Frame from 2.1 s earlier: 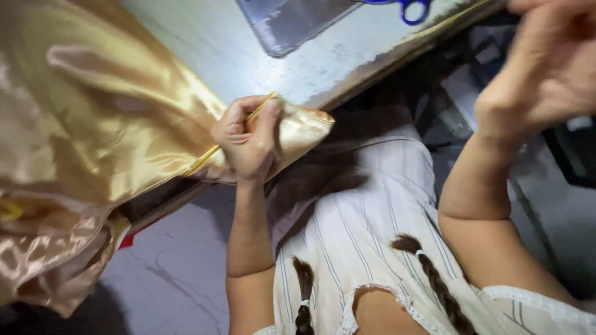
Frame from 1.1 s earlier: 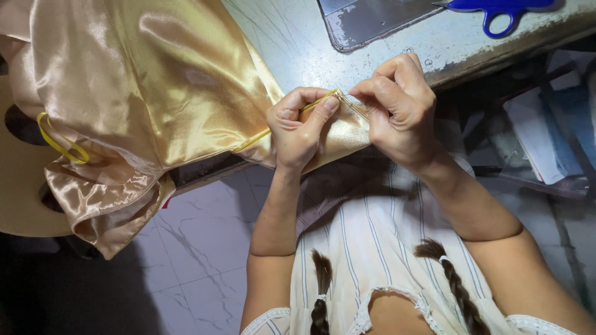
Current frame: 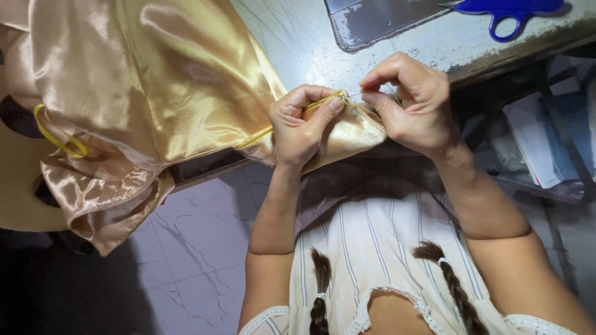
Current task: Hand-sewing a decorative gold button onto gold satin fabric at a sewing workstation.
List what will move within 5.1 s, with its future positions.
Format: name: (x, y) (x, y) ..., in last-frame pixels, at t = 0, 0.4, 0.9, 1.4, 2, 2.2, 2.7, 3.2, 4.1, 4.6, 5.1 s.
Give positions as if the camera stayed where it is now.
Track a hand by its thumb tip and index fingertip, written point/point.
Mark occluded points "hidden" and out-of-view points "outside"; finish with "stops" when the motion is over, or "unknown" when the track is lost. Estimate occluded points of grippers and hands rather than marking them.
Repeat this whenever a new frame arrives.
gold satin garment: (160, 104) (164, 94) (173, 99) (161, 110) (161, 104) (161, 104) (161, 105) (160, 106) (155, 108) (160, 103) (156, 108)
threaded sewing needle: (355, 94) (346, 95) (413, 102) (445, 95) (353, 96) (352, 97) (350, 95) (352, 97) (342, 97) (358, 79) hidden
right hand: (366, 89)/(363, 89) (363, 85)/(353, 103) (472, 139)/(436, 114) (499, 96)/(498, 113) (366, 99)/(361, 99) (364, 100)/(359, 100) (363, 99)/(358, 100) (357, 95)/(359, 99) (355, 93)/(351, 94) (401, 81)/(418, 62) unknown

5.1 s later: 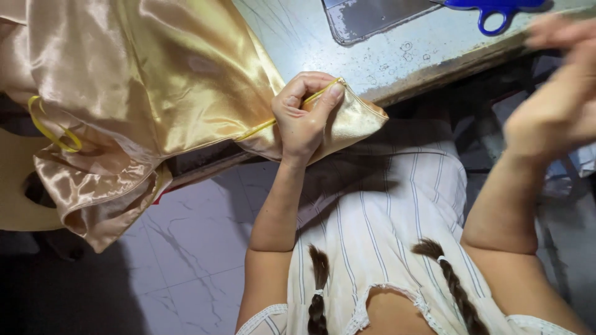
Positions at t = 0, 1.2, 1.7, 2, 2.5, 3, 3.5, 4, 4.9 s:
left hand: (341, 84)/(335, 87) (339, 86)/(334, 89) (339, 85)/(334, 88) (339, 86)/(334, 88) (336, 83)/(333, 88) (337, 85)/(334, 92) (337, 88)/(332, 100) (339, 85)/(336, 90) (339, 86)/(335, 89)

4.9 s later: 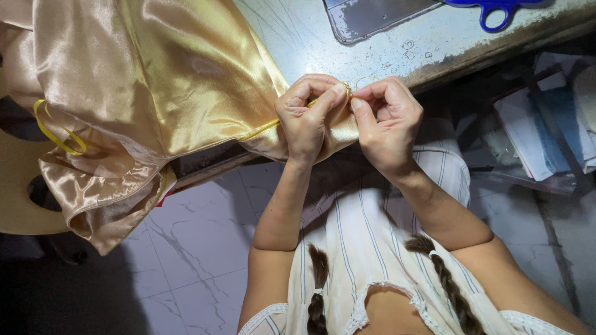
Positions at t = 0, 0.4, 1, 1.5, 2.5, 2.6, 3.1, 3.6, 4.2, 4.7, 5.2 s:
threaded sewing needle: (351, 93) (351, 91) (364, 96) (350, 94) (350, 92) (349, 92) (350, 88) (354, 89) (362, 88) (353, 90) (357, 88)
right hand: (356, 94)/(357, 96) (357, 93)/(358, 93) (374, 94)/(373, 103) (356, 98)/(354, 98) (355, 93)/(354, 94) (356, 91)/(356, 94) (359, 82)/(358, 90) (358, 89)/(360, 93) (369, 81)/(372, 79) (365, 86)/(362, 94) (364, 79)/(359, 78)

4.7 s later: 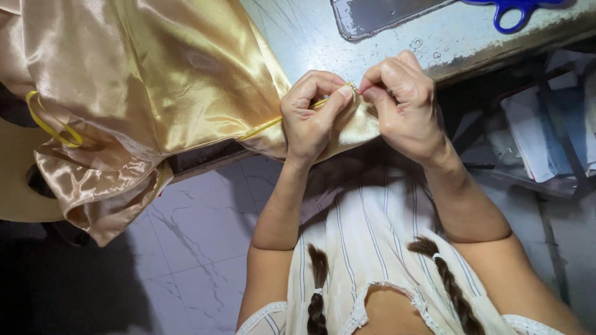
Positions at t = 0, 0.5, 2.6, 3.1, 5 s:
right hand: (372, 87)/(369, 96) (371, 81)/(366, 80) (486, 35)/(458, 37) (373, 81)/(377, 88) unknown

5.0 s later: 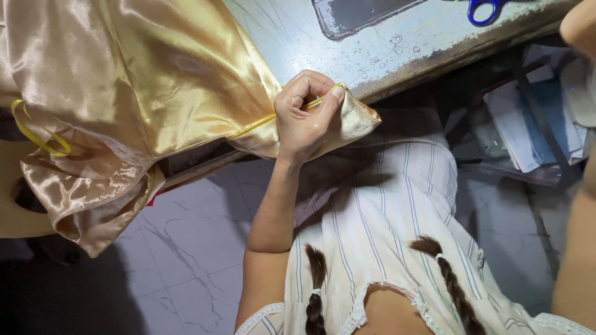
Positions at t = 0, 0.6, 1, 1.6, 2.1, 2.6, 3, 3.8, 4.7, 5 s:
threaded sewing needle: hidden (377, 83) (358, 90) (345, 95) stops

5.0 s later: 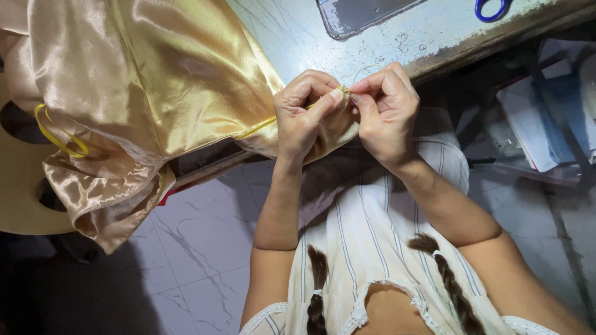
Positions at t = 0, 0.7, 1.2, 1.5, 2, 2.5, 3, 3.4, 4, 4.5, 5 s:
threaded sewing needle: (348, 90) (353, 91) (350, 87) (348, 92) (352, 91) (355, 90) (359, 88) (359, 89) (361, 89) (360, 92) (360, 94)
left hand: (344, 91)/(340, 99) (345, 93)/(342, 101) (342, 92)/(338, 106) (345, 92)/(341, 104) (342, 89)/(337, 103) (341, 86)/(337, 98) (339, 88)/(340, 96) (339, 90)/(341, 97) (355, 99)/(343, 91) stops
right hand: (356, 84)/(356, 92) (363, 85)/(372, 103) (365, 92)/(361, 73) (362, 83)/(360, 84) outside/(531, 31) outside/(582, 17) (381, 78)/(372, 85) (381, 78)/(370, 84) (390, 81)/(374, 88) (390, 80)/(371, 90) (367, 80)/(366, 94)

